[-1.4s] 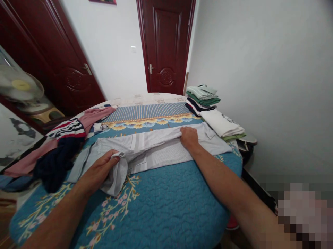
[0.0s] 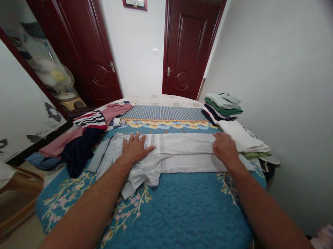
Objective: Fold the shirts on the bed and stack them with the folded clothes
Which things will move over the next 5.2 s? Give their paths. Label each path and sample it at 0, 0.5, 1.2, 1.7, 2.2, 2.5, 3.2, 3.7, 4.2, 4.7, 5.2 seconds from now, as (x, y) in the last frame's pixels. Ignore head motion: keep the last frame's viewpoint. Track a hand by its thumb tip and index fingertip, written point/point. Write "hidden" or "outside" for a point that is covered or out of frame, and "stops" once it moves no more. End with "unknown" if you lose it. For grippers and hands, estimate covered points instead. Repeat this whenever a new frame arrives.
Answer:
left hand: (154, 146)/(145, 136) (153, 144)/(141, 135) (146, 142)/(131, 136) (140, 141)/(128, 135) (156, 149)/(147, 140) (149, 144)/(139, 137) (144, 140)/(135, 133) (157, 147)/(145, 138) (150, 141)/(138, 135) (140, 141)/(131, 135) (134, 195)/(134, 180)
right hand: (215, 141)/(211, 136) (163, 146)/(166, 137) (211, 139)/(218, 136) (212, 138)/(218, 136) (161, 155)/(160, 144) (167, 150)/(169, 141) (181, 140)/(185, 133) (182, 140)/(185, 133) (201, 138)/(208, 134) (212, 137)/(218, 137) (198, 146)/(197, 143)

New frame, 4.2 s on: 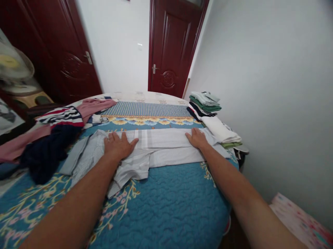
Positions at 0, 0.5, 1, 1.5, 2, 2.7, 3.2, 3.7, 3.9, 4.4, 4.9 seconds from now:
light grey striped polo shirt: (153, 148) (153, 148) (156, 153) (156, 155) (156, 150) stops
left hand: (136, 138)/(122, 133) (125, 138)/(114, 133) (119, 193)/(119, 178) (108, 188)/(113, 185) (113, 145)/(115, 143) (109, 144)/(113, 137) (105, 145)/(109, 137) (104, 142)/(104, 136) (94, 137)/(93, 132) (98, 139)/(102, 136) (101, 137)/(101, 134)
right hand: (187, 133)/(192, 129) (196, 132)/(201, 131) (184, 140)/(182, 137) (151, 173)/(150, 176) (154, 146)/(150, 145) (151, 143)/(150, 137) (151, 145)/(148, 140) (149, 148)/(146, 143) (149, 150)/(146, 143) (148, 152)/(143, 148) (148, 152)/(144, 150)

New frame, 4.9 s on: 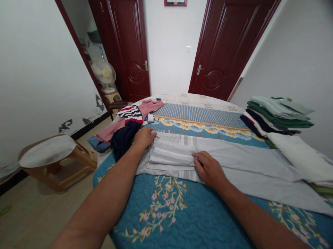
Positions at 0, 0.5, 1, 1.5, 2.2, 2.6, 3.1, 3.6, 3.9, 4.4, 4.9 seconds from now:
light grey striped polo shirt: (203, 160) (207, 161) (206, 160) (206, 160) (206, 160) (206, 160) (206, 160) (199, 156) (199, 157) (200, 158) (184, 155)
left hand: (154, 133)/(153, 131) (165, 136)/(166, 136) (171, 143)/(168, 134) (177, 155)/(173, 144) (172, 150)/(164, 138) (173, 149)/(164, 138) (200, 162)/(197, 149) (201, 162)/(197, 148) (200, 162)/(198, 149) (201, 163)/(199, 151) (202, 164)/(200, 151)
right hand: (196, 161)/(191, 156) (198, 158)/(194, 151) (199, 157)/(197, 151) (185, 175)/(184, 157) (205, 164)/(208, 150) (251, 166)/(260, 158) (314, 183)/(313, 186) (300, 172)/(298, 178) (294, 170)/(287, 172) (291, 154)/(286, 155) (225, 161)/(222, 153)

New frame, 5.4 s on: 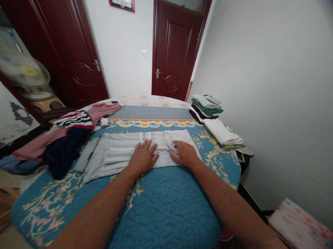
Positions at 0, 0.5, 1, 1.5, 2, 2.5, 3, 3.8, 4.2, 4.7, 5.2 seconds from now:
left hand: (157, 155)/(157, 146) (172, 157)/(177, 149) (173, 162)/(175, 156) (176, 164)/(179, 159) (175, 163)/(177, 155) (175, 163)/(173, 147) (174, 162)/(172, 147) (171, 157)/(173, 148) (174, 162)/(176, 151) (174, 162)/(172, 148) (172, 163)/(171, 149)
right hand: (172, 152)/(172, 143) (190, 140)/(186, 139) (190, 142)/(191, 140) (185, 144)/(185, 138) (178, 133)/(184, 130) (180, 133)/(180, 131) (184, 153)/(188, 142) (178, 182)/(175, 164) (189, 152)/(185, 145) (176, 133)/(183, 130) (168, 135)/(173, 129)

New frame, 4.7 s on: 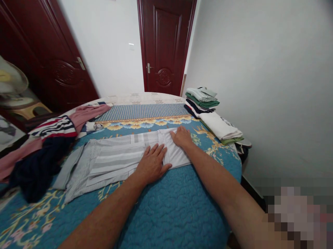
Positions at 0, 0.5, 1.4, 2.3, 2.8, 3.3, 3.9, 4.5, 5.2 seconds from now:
light grey striped polo shirt: (131, 156) (131, 156) (131, 156) (131, 156) (131, 156) (135, 158) (145, 156) (144, 157) (127, 161)
left hand: (171, 165)/(168, 150) (168, 166)/(167, 150) (170, 168)/(168, 150) (172, 169)/(167, 150) (156, 157)/(156, 147) (130, 148)/(128, 144) (129, 148)/(127, 144) (120, 144)/(120, 141) (122, 146)/(125, 144)
right hand: (171, 132)/(179, 128) (163, 135)/(168, 128) (166, 133)/(169, 129) (183, 149)/(187, 141) (191, 145)/(193, 141) (188, 139)/(188, 142) (194, 137)/(194, 137) (191, 125)/(191, 126) (145, 150)/(148, 147)

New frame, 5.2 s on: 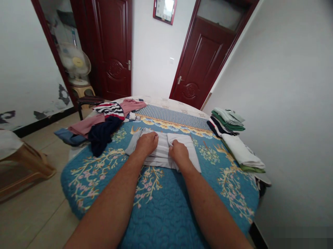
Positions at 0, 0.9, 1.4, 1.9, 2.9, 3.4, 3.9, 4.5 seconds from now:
left hand: (157, 137)/(157, 137) (166, 148)/(170, 143) (169, 148)/(173, 137) (176, 155)/(174, 144) (176, 154)/(171, 143) (174, 154)/(169, 143) (164, 150)/(168, 144) (163, 150)/(165, 148)
right hand: (172, 147)/(173, 146) (182, 152)/(184, 145) (179, 153)/(184, 144) (181, 148)/(184, 142) (184, 144)/(189, 140) (185, 165)/(192, 154) (194, 150)/(192, 151) (189, 149)/(187, 151)

